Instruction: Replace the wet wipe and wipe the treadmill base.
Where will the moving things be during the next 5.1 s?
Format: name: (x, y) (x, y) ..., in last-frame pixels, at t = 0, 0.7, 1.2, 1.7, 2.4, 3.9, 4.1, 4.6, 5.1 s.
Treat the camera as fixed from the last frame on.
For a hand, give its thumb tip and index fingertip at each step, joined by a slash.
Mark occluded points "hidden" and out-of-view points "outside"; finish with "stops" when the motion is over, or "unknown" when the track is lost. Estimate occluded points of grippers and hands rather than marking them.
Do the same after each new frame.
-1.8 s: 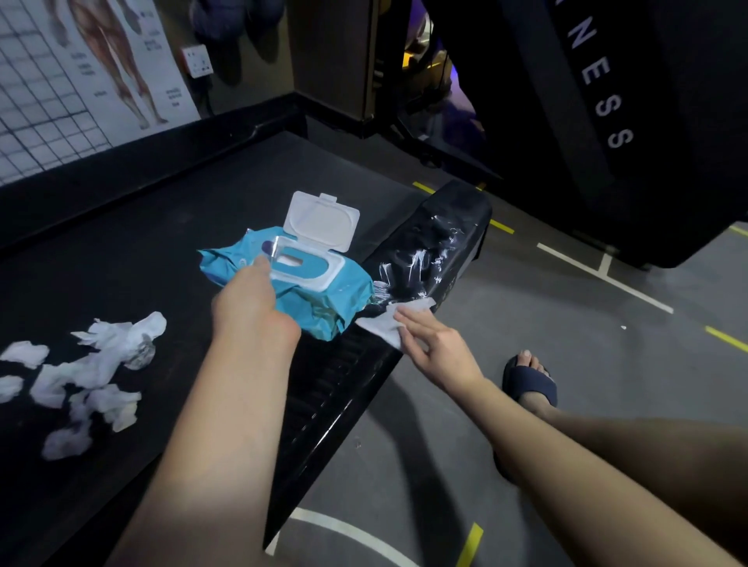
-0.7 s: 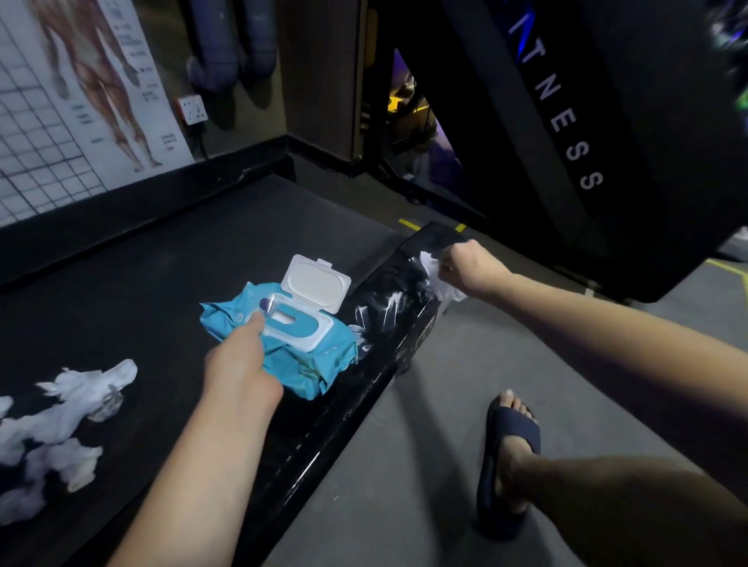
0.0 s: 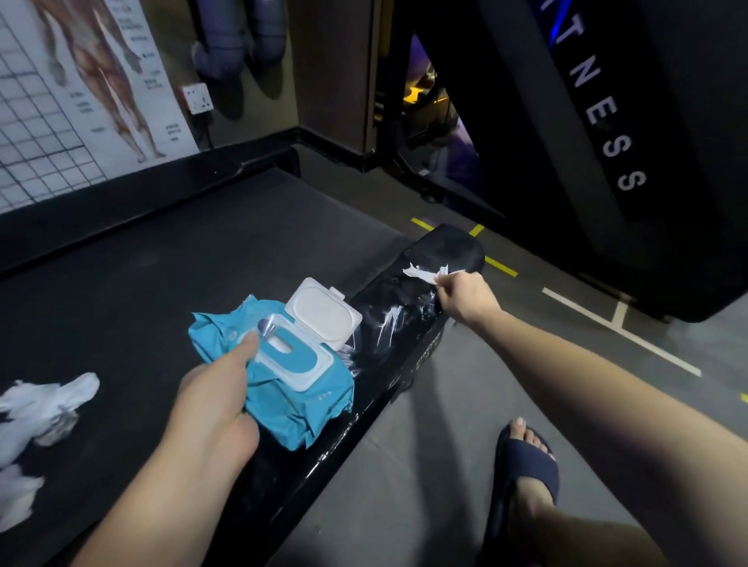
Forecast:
teal wet wipe pack with white lid: (278, 362) (263, 363) (278, 357) (275, 356) (270, 348) (255, 345) (247, 346) (253, 344) (234, 347)
white wet wipe: (429, 276) (433, 287) (447, 266) (403, 304) (407, 267) (367, 351) (379, 333) (380, 317) (375, 316)
left hand: (261, 329)/(268, 328) (246, 327)/(249, 331) (260, 321)/(266, 324) (255, 325)/(260, 328) (250, 315)/(258, 320) (229, 314)/(233, 315) (223, 315)/(225, 313) (229, 315)/(234, 313) (212, 316)/(213, 317)
right hand: (444, 285)/(437, 290) (454, 287)/(443, 279) (462, 290)/(447, 287) (422, 310)/(409, 296) (425, 278)/(415, 272) (400, 362)/(377, 353) (401, 319)/(383, 315) (408, 325)/(381, 322) (398, 306)/(380, 302)

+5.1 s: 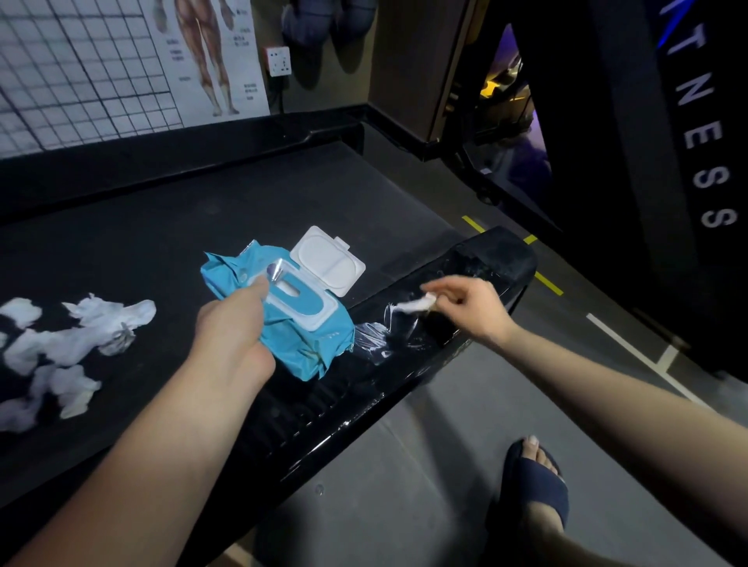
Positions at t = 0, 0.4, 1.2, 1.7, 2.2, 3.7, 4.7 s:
teal wet wipe pack with white lid: (286, 304) (298, 305) (301, 316) (297, 311) (258, 308) (239, 307) (238, 300)
white wet wipe: (417, 304) (432, 296) (424, 300) (412, 335) (443, 364) (412, 297) (388, 321)
left hand: (273, 271)/(273, 272) (282, 272)/(285, 274) (287, 283)/(288, 285) (277, 278)/(278, 285) (238, 276)/(236, 282) (221, 277)/(219, 280) (212, 275)/(212, 282)
right hand: (443, 299)/(425, 291) (448, 286)/(448, 278) (435, 295)/(435, 294) (431, 338)/(413, 333) (459, 365)/(456, 357) (421, 299)/(417, 291) (391, 319)/(395, 323)

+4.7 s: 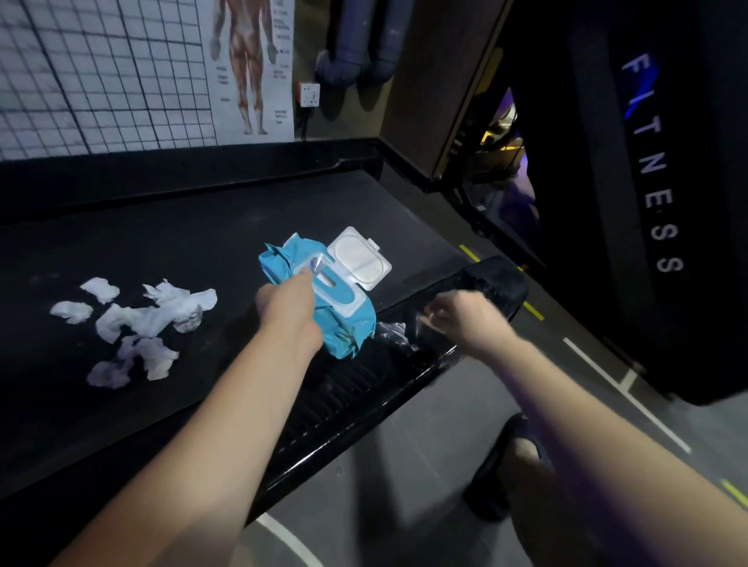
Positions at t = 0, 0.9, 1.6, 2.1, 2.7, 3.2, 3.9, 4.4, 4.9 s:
white wet wipe: (429, 318) (412, 315) (415, 340) (369, 316) (410, 348) (375, 334) (443, 309) (418, 325) (427, 330)
left hand: (314, 268)/(304, 275) (326, 277)/(323, 276) (317, 271)/(313, 272) (314, 272)/(310, 274) (322, 271)/(316, 273) (323, 272)/(317, 274) (321, 278)/(316, 279) (330, 275)/(322, 277) (334, 273)/(324, 275)
right hand: (432, 317)/(434, 320) (424, 325)/(414, 315) (435, 341)/(415, 338) (364, 321)/(365, 320) (416, 350)/(420, 351) (373, 337)/(372, 341) (456, 308)/(446, 303) (430, 326)/(415, 323) (426, 327)/(427, 326)

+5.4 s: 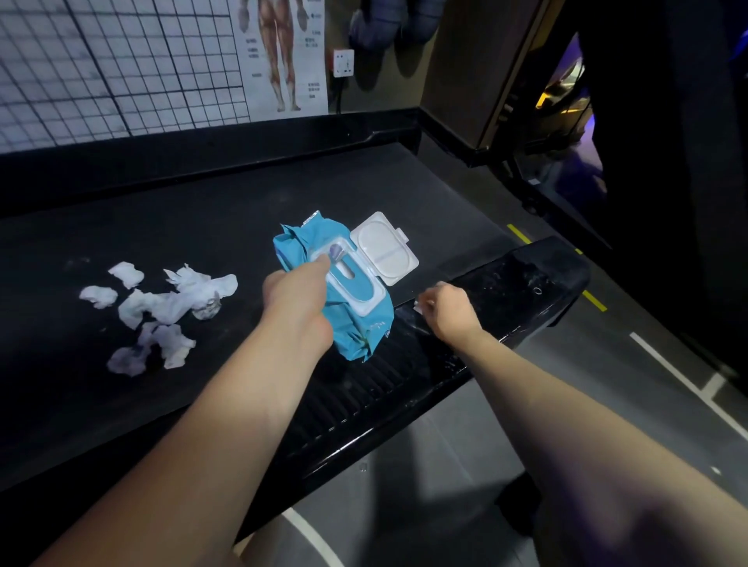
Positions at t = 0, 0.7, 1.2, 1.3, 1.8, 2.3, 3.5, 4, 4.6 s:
teal wet wipe pack with white lid: (342, 282) (341, 280) (339, 283) (334, 282) (333, 278) (344, 281) (364, 300) (381, 295) (386, 295)
white wet wipe: (420, 306) (426, 298) (402, 316) (410, 325) (469, 301) (435, 342) (489, 358) (549, 302) (537, 282)
left hand: (341, 252)/(333, 256) (332, 252)/(327, 255) (331, 254)/(326, 257) (325, 253)/(321, 256) (323, 248)/(317, 252) (337, 250)/(332, 253) (356, 271)/(353, 269) (377, 268)/(373, 266) (380, 269)/(377, 266)
right hand: (428, 307)/(422, 313) (433, 291)/(429, 292) (410, 318)/(396, 312) (416, 326)/(407, 325) (471, 302)/(467, 297) (438, 342)/(435, 343) (493, 358)/(492, 355) (570, 312)/(552, 302) (526, 297)/(532, 296)

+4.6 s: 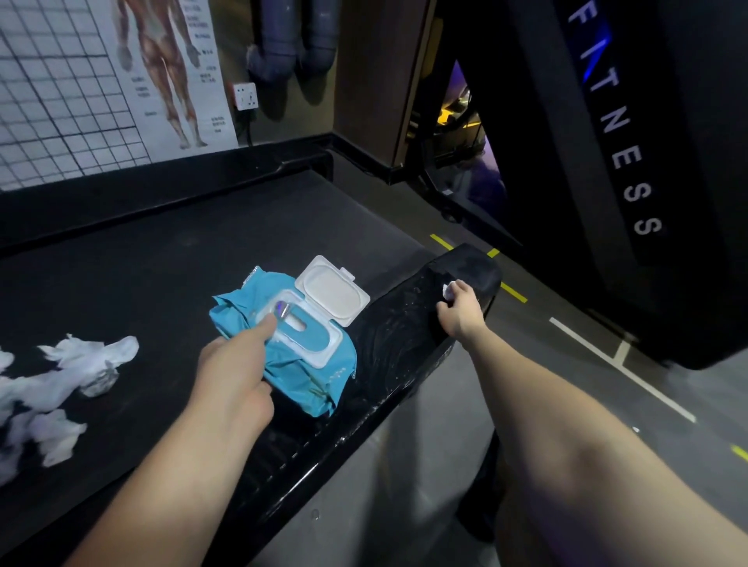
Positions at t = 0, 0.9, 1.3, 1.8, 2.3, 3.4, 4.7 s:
teal wet wipe pack with white lid: (292, 336) (278, 335) (270, 332) (261, 342) (25, 386) (275, 414) (257, 387)
white wet wipe: (449, 291) (403, 292) (346, 333) (405, 362) (313, 370) (152, 331) (152, 331)
left hand: (281, 310)/(278, 306) (264, 311)/(261, 307) (260, 305)/(254, 303) (248, 316)/(239, 317) outside (275, 367)/(284, 372) (231, 346)/(234, 350)
right hand: (444, 306)/(448, 305) (408, 296)/(403, 292) (352, 341)/(346, 338) (400, 382)/(403, 362) (284, 401)/(295, 399) (306, 405)/(294, 392) (408, 281)/(394, 296)

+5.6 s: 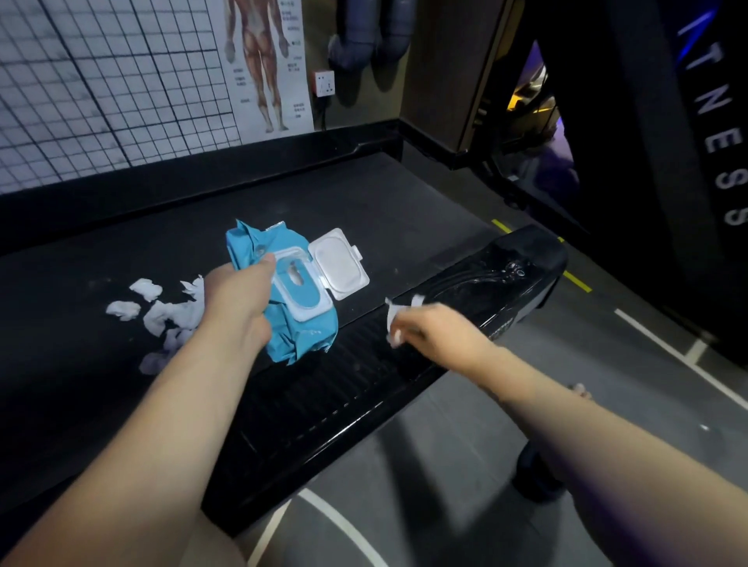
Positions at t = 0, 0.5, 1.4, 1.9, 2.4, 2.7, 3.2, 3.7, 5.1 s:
teal wet wipe pack with white lid: (290, 288) (290, 288) (297, 296) (332, 300) (390, 295) (419, 296) (423, 291) (424, 296) (394, 315)
white wet wipe: (401, 318) (409, 339) (422, 314) (461, 276) (496, 261) (518, 252) (550, 249) (556, 278) (512, 346)
left hand: (273, 255)/(274, 256) (274, 253)/(275, 254) (283, 259)/(286, 257) (320, 263)/(323, 263) (381, 264)/(386, 265) (408, 267)/(414, 268) (413, 264)/(418, 265) (414, 267)/(417, 267) (386, 280)/(389, 282)
right hand: (400, 333)/(394, 337) (415, 352)/(433, 343) (396, 336)/(396, 308) (444, 290)/(439, 271) (474, 269)/(474, 252) (496, 253)/(508, 239) (547, 256)/(549, 254) (556, 286)/(561, 271) (531, 344)/(529, 332)

